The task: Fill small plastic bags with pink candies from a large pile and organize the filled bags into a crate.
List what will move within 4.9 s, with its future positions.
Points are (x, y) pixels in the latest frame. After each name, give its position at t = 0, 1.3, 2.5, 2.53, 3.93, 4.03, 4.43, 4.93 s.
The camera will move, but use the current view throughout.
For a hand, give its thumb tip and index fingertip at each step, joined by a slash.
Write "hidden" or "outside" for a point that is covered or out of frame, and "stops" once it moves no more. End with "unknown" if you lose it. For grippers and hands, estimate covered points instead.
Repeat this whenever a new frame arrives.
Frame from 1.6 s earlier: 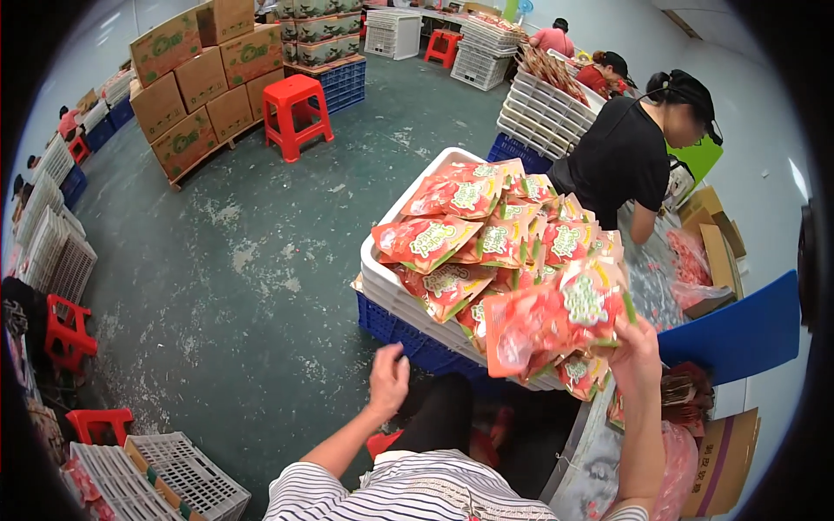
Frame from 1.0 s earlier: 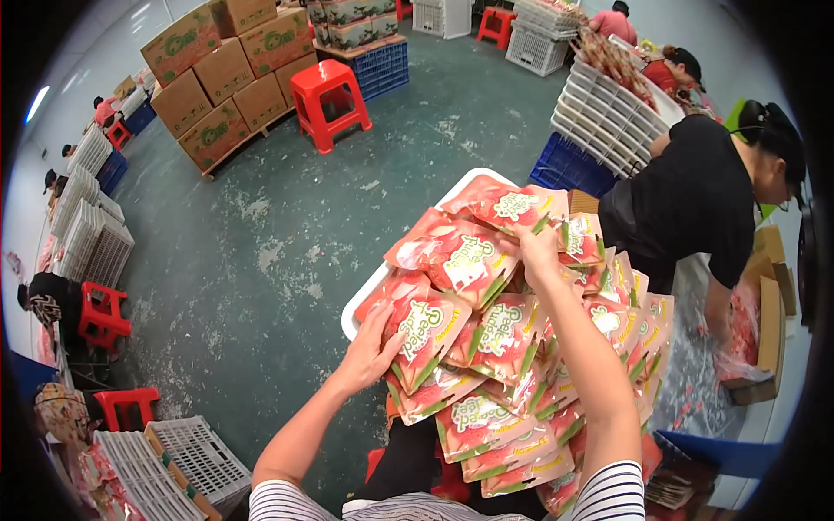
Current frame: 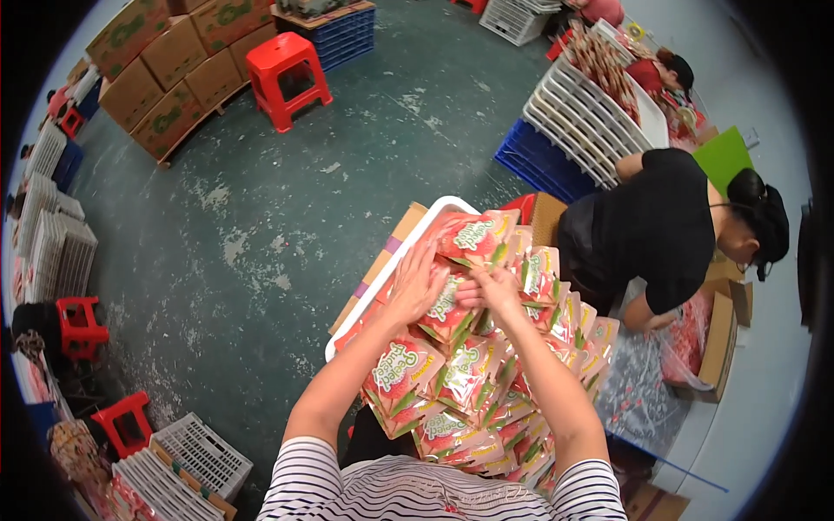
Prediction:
red and green candy pouch: (472, 237) (472, 237) (472, 237) (472, 237) (436, 234) (438, 239) (447, 244) (409, 231)
red and green candy pouch: hidden (576, 303) (491, 301) (491, 303) (447, 292) (451, 299) (467, 303) (443, 290)
white tray of candy pouches: (472, 352) (472, 352) (472, 352) (472, 352) (465, 344) (468, 351) (472, 339) (446, 322)
left hand: (443, 274)/(431, 245) (478, 315)/(463, 272) (462, 294)/(449, 291) (464, 291)/(449, 288) (370, 270)/(352, 259) (371, 271)/(349, 262) (380, 273)/(356, 273) (335, 270)/(316, 272)
right hand: (472, 265)/(467, 274) (581, 329)/(572, 326) (486, 319)/(490, 316) (488, 323)/(490, 322) (573, 399)/(559, 392) (573, 400)/(562, 389) (571, 400)/(557, 388) (553, 395)/(534, 390)

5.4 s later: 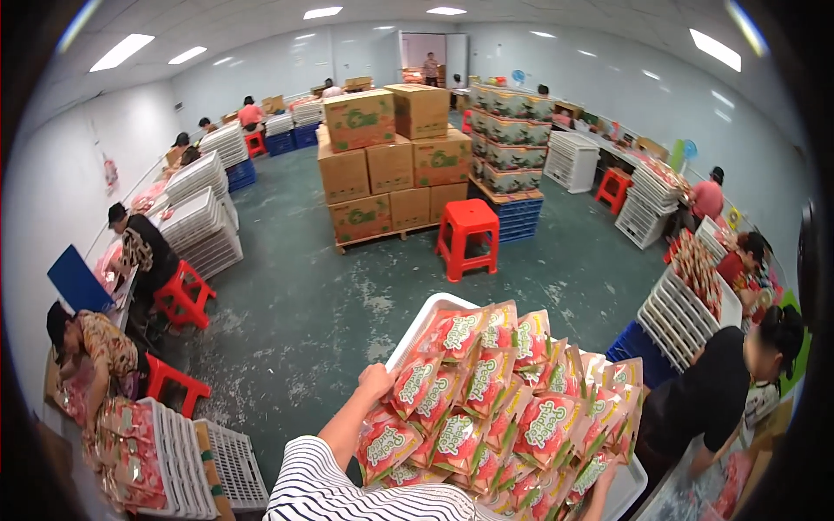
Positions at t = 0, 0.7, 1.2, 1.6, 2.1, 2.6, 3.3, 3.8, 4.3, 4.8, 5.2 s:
red and green candy pouch: (453, 332) (332, 288) (352, 240) (418, 205) (517, 192) (546, 180) (571, 159) (542, 143) (519, 129) (485, 121) (468, 115)
red and green candy pouch: (487, 379) (370, 317) (383, 269) (441, 236) (534, 221) (561, 203) (585, 175) (560, 155) (536, 140) (498, 128) (481, 122)
white tray of candy pouches: (502, 406) (389, 336) (417, 280) (469, 253) (540, 235) (571, 213) (589, 180) (569, 159) (548, 143) (511, 130) (493, 124)
left hand: (394, 373)/(377, 379) (299, 327)/(291, 337) (322, 285)/(311, 294) (388, 241)/(376, 249) (482, 203)/(472, 209) (517, 187)/(508, 191) (551, 165)/(544, 169) (534, 151)/(529, 155) (513, 138)/(510, 142) (489, 133)/(487, 138) (470, 125)/(468, 129)
right hand: (613, 472)/(597, 479) (527, 343)/(521, 354) (520, 293)/(518, 308) (562, 274)/(556, 292) (615, 286)/(601, 298) (632, 257)/(622, 269) (639, 209)/(633, 215) (615, 174)/(609, 180) (583, 155)/(581, 161) (536, 133)/(536, 132) (519, 128)/(519, 128)

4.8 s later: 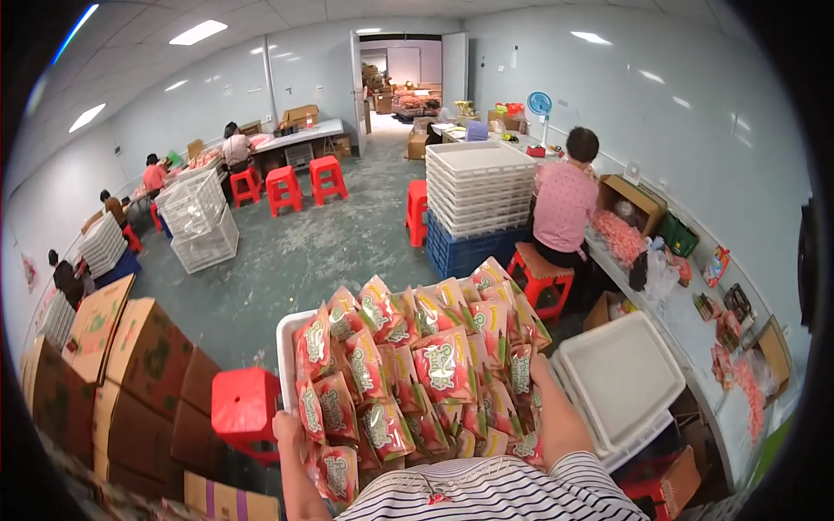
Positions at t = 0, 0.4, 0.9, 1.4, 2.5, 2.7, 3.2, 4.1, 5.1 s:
red and green candy pouch: (313, 344) (319, 277) (298, 236) (310, 195) (338, 151) (342, 148) (350, 135) (375, 125) (375, 117)
red and green candy pouch: (364, 363) (360, 297) (333, 246) (334, 205) (354, 159) (357, 155) (363, 141) (387, 131) (386, 121)
white tray of candy pouches: (412, 378) (395, 309) (362, 249) (357, 210) (368, 163) (370, 158) (374, 144) (395, 133) (395, 123)
left hand: (296, 407)/(289, 420) (297, 326)/(290, 338) (289, 276)/(284, 288) (296, 222)/(290, 232) (325, 166)/(320, 171) (331, 162)/(325, 168) (338, 147)/(334, 151) (367, 129)/(364, 133) (371, 121)/(368, 124)
right hand: (528, 355)/(533, 342) (496, 300)/(498, 299) (439, 237)/(442, 231) (421, 201)/(427, 208) (413, 158)/(415, 170) (414, 152)/(417, 164) (412, 141)/(413, 151) (432, 138)/(436, 139) (422, 123)/(424, 127)

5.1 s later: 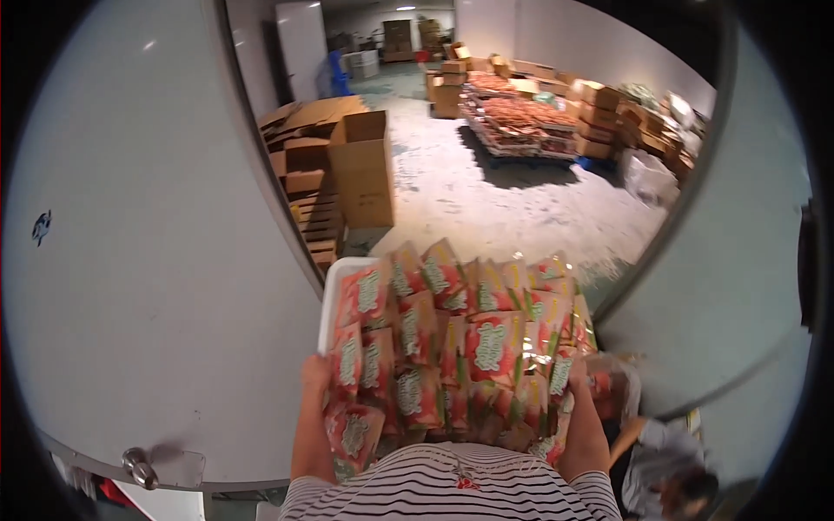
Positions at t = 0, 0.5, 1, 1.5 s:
red and green candy pouch: (362, 292) (445, 218) (466, 168) (516, 143)
red and green candy pouch: (416, 328) (481, 254) (490, 197) (529, 167)
white tray of candy pouches: (453, 354) (500, 276) (518, 218) (549, 188)
left hand: (334, 349)/(323, 361) (406, 251)/(392, 263) (440, 200)/(426, 209) (484, 163)/(472, 166)
right hand: (573, 350)/(572, 357) (586, 305)/(583, 318) (593, 240)/(598, 243) (610, 217)/(610, 229)

